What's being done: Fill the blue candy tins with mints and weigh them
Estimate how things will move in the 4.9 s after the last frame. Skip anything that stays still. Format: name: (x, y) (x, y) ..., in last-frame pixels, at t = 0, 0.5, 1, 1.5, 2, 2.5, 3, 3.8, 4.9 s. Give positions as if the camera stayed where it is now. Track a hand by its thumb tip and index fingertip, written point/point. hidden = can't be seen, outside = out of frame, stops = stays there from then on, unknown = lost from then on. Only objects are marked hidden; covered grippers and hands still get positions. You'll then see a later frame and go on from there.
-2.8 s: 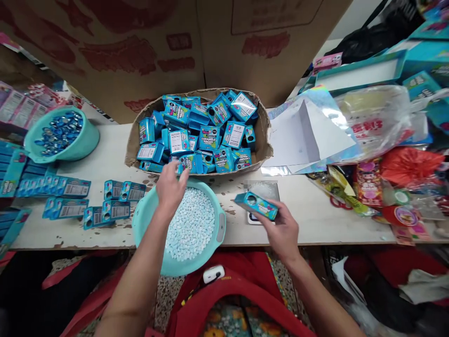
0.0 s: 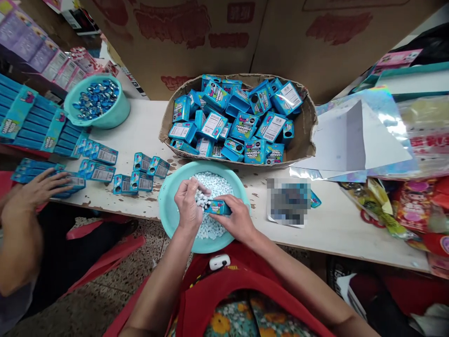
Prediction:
blue candy tin: (307, 198) (307, 198) (307, 198) (307, 198) (307, 198) (307, 198) (307, 198) (307, 198) (323, 195)
blue candy tin: (217, 207) (220, 207) (220, 207) (223, 205) (229, 192) (220, 204) (219, 204) (217, 203) (327, 235)
left hand: (195, 179)/(199, 189) (197, 180)/(202, 188) (201, 181)/(206, 187) (191, 179)/(196, 183) (234, 220)/(234, 211) (202, 194)/(199, 195) (197, 180)/(196, 185) (204, 174)/(203, 187) (303, 194)/(318, 189)
right hand: (210, 216)/(214, 202) (212, 215)/(216, 201) (212, 214)/(217, 199) (220, 213)/(223, 199) (229, 200)/(234, 186) (217, 210)/(220, 198) (214, 211)/(216, 199) (212, 210)/(217, 196) (325, 238)/(334, 230)

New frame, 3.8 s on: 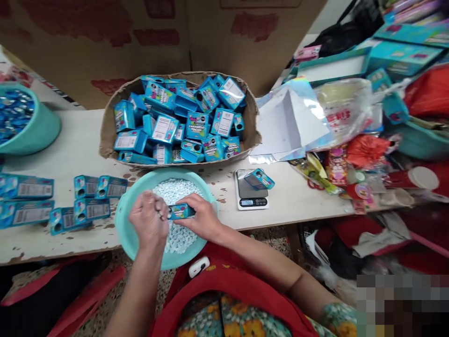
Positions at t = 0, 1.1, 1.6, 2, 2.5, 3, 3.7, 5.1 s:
blue candy tin: (260, 179) (272, 178) (116, 206) (106, 212) stops
blue candy tin: (181, 212) (281, 212) (262, 182) (262, 181) (262, 181) (264, 180) (198, 208) (263, 179)
left hand: (149, 189)/(154, 202) (259, 181)/(270, 173) (119, 205)/(95, 196) (115, 213)/(104, 215) (180, 199)/(179, 197) (197, 214)/(195, 221) (158, 181)/(171, 199) (220, 147)/(213, 140)
right hand: (174, 222)/(176, 205) (280, 216)/(285, 207) (261, 186)/(270, 178) (284, 199)/(286, 193) (284, 192)/(281, 185) (263, 184)/(270, 178) (197, 216)/(197, 201) (293, 181)/(301, 173)

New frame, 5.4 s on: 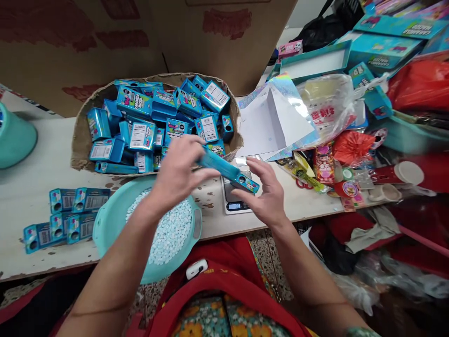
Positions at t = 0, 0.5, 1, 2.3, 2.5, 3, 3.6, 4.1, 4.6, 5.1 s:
blue candy tin: (246, 183) (246, 183) (246, 183) (253, 184) (237, 181) outside (32, 204) stops
blue candy tin: (226, 169) (303, 199) (304, 204) (301, 205) (293, 208) (243, 209) (205, 223) (189, 221) (180, 225) (157, 235)
left hand: (219, 172)/(205, 165) (223, 176)/(221, 171) (178, 197)/(175, 196) (245, 185)/(257, 178) (237, 189)/(237, 178) (2, 219)/outside (76, 210)/(72, 207) (176, 195)/(169, 191) (152, 218)/(153, 223) (116, 217)/(123, 220)
right hand: (235, 188)/(244, 164) (309, 195)/(308, 191) (307, 199)/(307, 196) (302, 202)/(303, 198) (299, 207)/(291, 197) (252, 191)/(232, 182) (208, 212)/(207, 202) (192, 218)/(194, 209) (176, 227)/(182, 213) (145, 248)/(147, 233)

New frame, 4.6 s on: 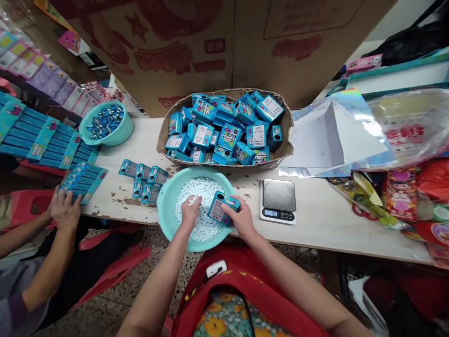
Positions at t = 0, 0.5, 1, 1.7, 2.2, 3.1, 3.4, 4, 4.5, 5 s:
blue candy tin: (224, 208) (204, 210) (208, 212) (209, 206) (210, 200) (211, 205) (212, 204) (209, 205) (213, 203) (290, 189)
left hand: (203, 196)/(202, 201) (187, 183)/(188, 188) (191, 187)/(194, 197) (186, 186)/(195, 192) (211, 206)/(209, 202) (191, 185)/(193, 188) (194, 185)/(196, 188) (193, 186)/(196, 189) (194, 186)/(197, 192) (224, 152)/(229, 150)
right hand: (224, 205)/(228, 197) (197, 214)/(200, 204) (206, 218)/(205, 207) (206, 213)/(207, 202) (206, 204)/(210, 194) (207, 212)/(208, 201) (208, 211)/(210, 200) (209, 208)/(208, 199) (211, 211)/(214, 199) (288, 191)/(297, 186)

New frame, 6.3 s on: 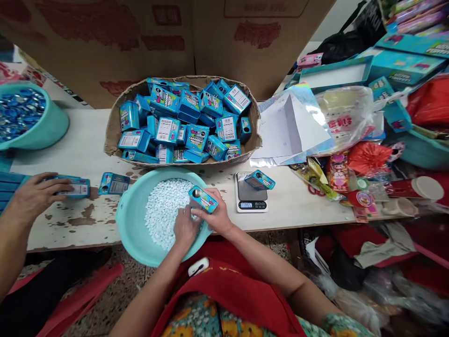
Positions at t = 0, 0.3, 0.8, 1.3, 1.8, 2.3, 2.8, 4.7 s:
blue candy tin: (203, 199) (193, 201) (181, 214) (185, 209) (186, 207) (186, 204) (190, 203) (221, 221)
left hand: (198, 214)/(192, 208) (176, 207)/(174, 208) (151, 196)/(154, 203) (160, 186)/(163, 196) (157, 185)/(162, 193) (153, 185)/(159, 189) unknown
right hand: (193, 212)/(199, 192) (189, 209)/(194, 197) (176, 223)/(178, 209) (181, 216)/(180, 203) (180, 214)/(178, 202) (183, 213)/(184, 198) (184, 211)/(188, 197) (219, 234)/(223, 213)

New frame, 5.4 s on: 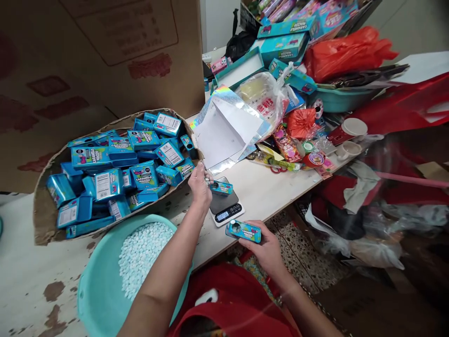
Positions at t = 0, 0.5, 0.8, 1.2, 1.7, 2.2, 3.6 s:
blue candy tin: (244, 231) (250, 224) (251, 224) (256, 224) (259, 224) (260, 225) (259, 220)
left hand: (201, 161)/(204, 173) (206, 158)/(207, 170) (205, 157)/(207, 170) (185, 173)/(192, 189) (200, 196)/(201, 199) (208, 188)/(208, 191) (225, 188)/(227, 187)
right hand: (241, 239)/(244, 225) (247, 230)/(251, 218) (248, 230)/(252, 218) (253, 230)/(257, 218) (257, 229)/(262, 217) (257, 230)/(262, 219) (256, 225)/(260, 214)

